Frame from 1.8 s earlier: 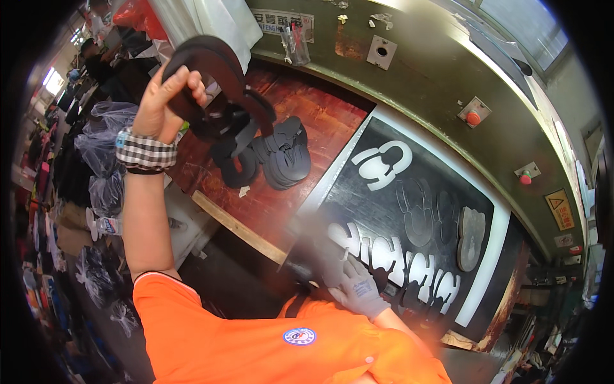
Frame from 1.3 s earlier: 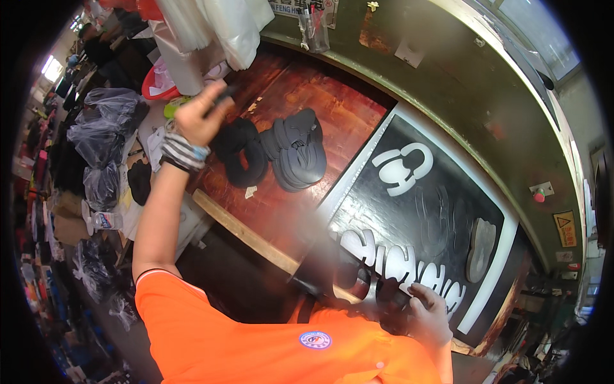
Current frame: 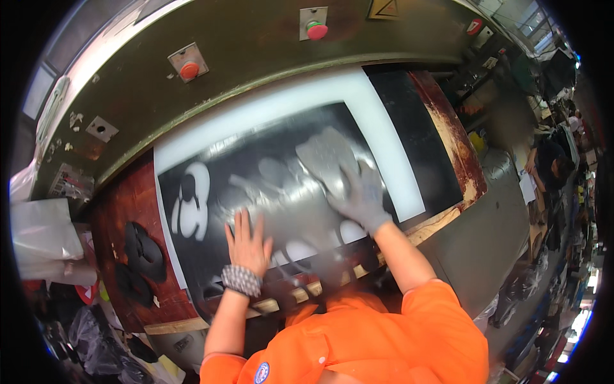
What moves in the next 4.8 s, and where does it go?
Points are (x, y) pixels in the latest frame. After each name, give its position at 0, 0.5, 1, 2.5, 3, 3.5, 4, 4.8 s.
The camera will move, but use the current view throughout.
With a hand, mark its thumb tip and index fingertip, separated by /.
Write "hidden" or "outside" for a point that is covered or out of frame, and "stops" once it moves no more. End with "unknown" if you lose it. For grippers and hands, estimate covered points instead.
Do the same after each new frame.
grey metal cutting die: (329, 159) (427, 175) (438, 196) stops
black sheet with cut-out holes: (269, 197) (291, 216) (327, 191) (298, 223) (293, 221) (292, 217) (291, 224) (287, 225)
bunch of black curved cut pieces: hidden hidden (332, 228) (297, 192) (299, 196) (272, 209) (300, 223) (252, 204)
left hand: (269, 241)/(260, 216) (276, 271)/(270, 249) (334, 229)/(330, 215) (284, 181)/(288, 177) (287, 191)/(291, 183) (234, 202)/(244, 203) (315, 247)/(317, 236) (212, 190)/(222, 206)
right hand: (332, 194)/(345, 163) (418, 198)/(435, 183) (375, 232)/(377, 209) (352, 221)/(367, 197) (336, 213)/(342, 217) (360, 187)/(356, 193) (346, 243)/(350, 258) (312, 269)/(315, 237)

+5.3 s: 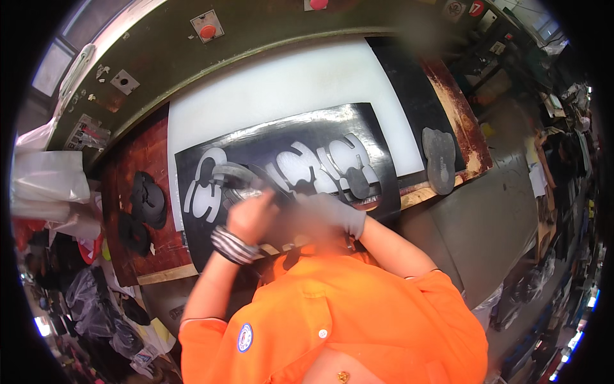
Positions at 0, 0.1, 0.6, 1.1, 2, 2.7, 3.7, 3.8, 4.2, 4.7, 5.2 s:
black sheet with cut-out holes: (283, 173) (282, 171) (319, 168) (302, 160) (257, 195) (267, 188) (273, 194) (273, 193) (274, 195) (279, 193) (281, 193)
bunch of black curved cut pieces: (245, 182) (260, 192) (237, 173) (204, 180) (102, 207) (141, 193) (119, 227) (126, 228) (128, 227) (125, 226) (131, 229)
left hand: (266, 202)/(269, 185) (289, 226)/(289, 206) (227, 182)/(223, 178) (228, 147)/(229, 144) (69, 203)/(76, 212) (153, 204)/(150, 192) (133, 239)/(126, 229) (145, 240)/(139, 229) (121, 233)/(110, 234) (130, 239)/(126, 234) (131, 233)/(122, 235)
right hand: (295, 208)/(305, 217) (298, 190)/(301, 213) (267, 205)/(275, 200) (247, 212)/(248, 197) (278, 215)/(273, 198) (314, 198)/(314, 189) (319, 180)/(320, 177) (319, 180)/(321, 177) (318, 178)/(320, 178) (323, 175)/(327, 178) (325, 171)/(330, 176)

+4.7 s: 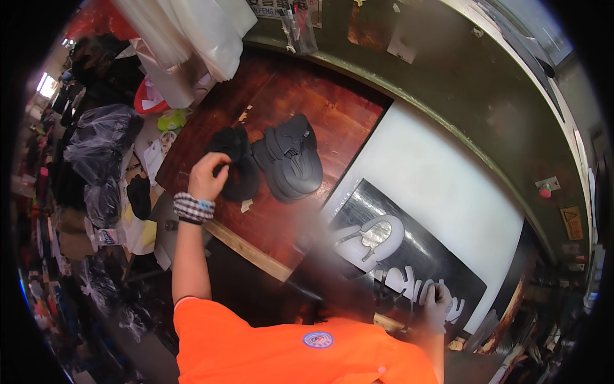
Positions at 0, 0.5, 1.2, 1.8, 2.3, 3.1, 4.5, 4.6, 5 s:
black sheet with cut-out holes: (389, 263) (390, 261) (387, 260) (387, 262) (387, 261) (410, 252) (387, 373) outside outside
bunch of black curved cut pieces: (230, 146) (225, 145) (234, 148) (222, 137) (227, 144) hidden hidden hidden hidden
left hand: (225, 166)/(226, 157) (222, 151)/(209, 139) (223, 152)/(226, 144) (211, 134)/(204, 119) (261, 170)/(248, 147) (325, 230)/(331, 219) (446, 350)/(451, 341) (440, 366)/(445, 359) outside
right hand: (431, 287)/(430, 290) (433, 285)/(431, 289) (434, 283)/(432, 289) (433, 283)/(432, 289) (433, 284)/(431, 288) (457, 317)/(456, 314) outside outside unknown

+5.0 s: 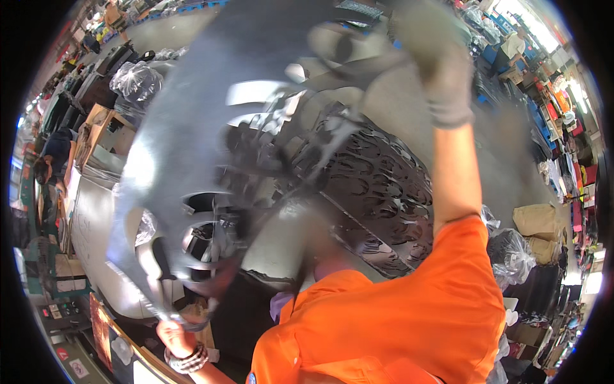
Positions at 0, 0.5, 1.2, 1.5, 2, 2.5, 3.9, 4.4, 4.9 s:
black sheet with cut-out holes: (235, 144) (366, 195) (368, 190) stops
plain glossy black sheet: (205, 156) (205, 156) (205, 156) (205, 156) (206, 157) (208, 156) (208, 128) (209, 123) (195, 130)
left hand: (173, 329)/(178, 318) (359, 256)/(359, 254) (280, 218)/(285, 220) (246, 220)/(247, 222) (237, 245)/(237, 247) (234, 245)/(230, 244) (192, 166)/(183, 171) (184, 167)/(178, 170) (183, 179)/(181, 179)
right hand: (418, 43)/(415, 28) (415, 286)/(411, 287) (363, 201)/(361, 204) (339, 220)/(339, 225) (306, 192)/(308, 195) (306, 198)/(312, 204) (326, 200)/(327, 208) (319, 193)/(320, 200) (332, 203)/(330, 211)

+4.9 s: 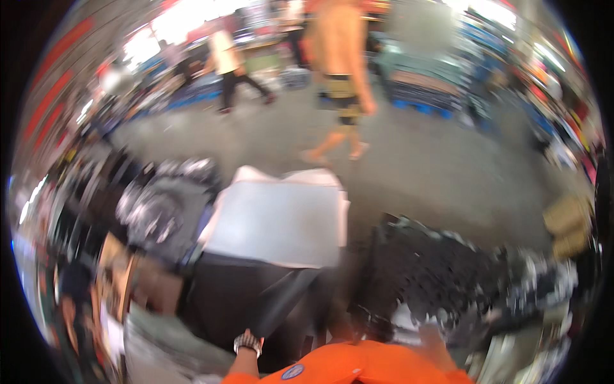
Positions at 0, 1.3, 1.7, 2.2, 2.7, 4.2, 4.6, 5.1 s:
plain glossy black sheet: (259, 298) (282, 318) (347, 349) outside outside hidden hidden hidden
left hand: (259, 343)/(254, 339) (276, 347)/(283, 339) (400, 356)/(408, 355) outside unknown
right hand: (420, 327)/(418, 332) (405, 322)/(403, 329) (431, 339)/(420, 341) outside unknown

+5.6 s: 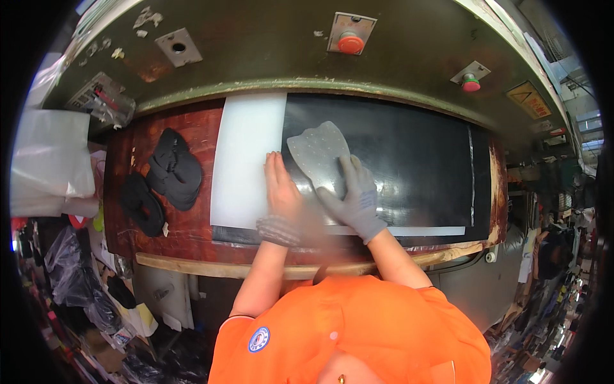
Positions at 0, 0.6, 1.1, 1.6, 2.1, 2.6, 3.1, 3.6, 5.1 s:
grey metal cutting die: (321, 158) (334, 106) (334, 106) (334, 106) (321, 136) (367, 125) (377, 91) stops
sliding wooden press table with white board: (321, 173) (316, 166) (354, 128) (338, 118) (324, 182) (323, 176) (310, 164) (314, 157) (314, 176)
left hand: (283, 176)/(277, 153) (291, 149)/(290, 151) (313, 120)/(308, 121) (316, 156)/(310, 162) (286, 178)/(285, 163) (281, 168)/(281, 152) (291, 146)/(289, 144) (291, 137)/(288, 143) (302, 195)/(298, 200)
right hand: (327, 188)/(347, 157) (478, 96)/(471, 99) (417, 132)/(419, 128) (420, 134)/(421, 132) (324, 172)/(347, 137) (361, 165)/(385, 132) (455, 80)/(452, 84) (403, 146)/(402, 142) (422, 123)/(437, 111)

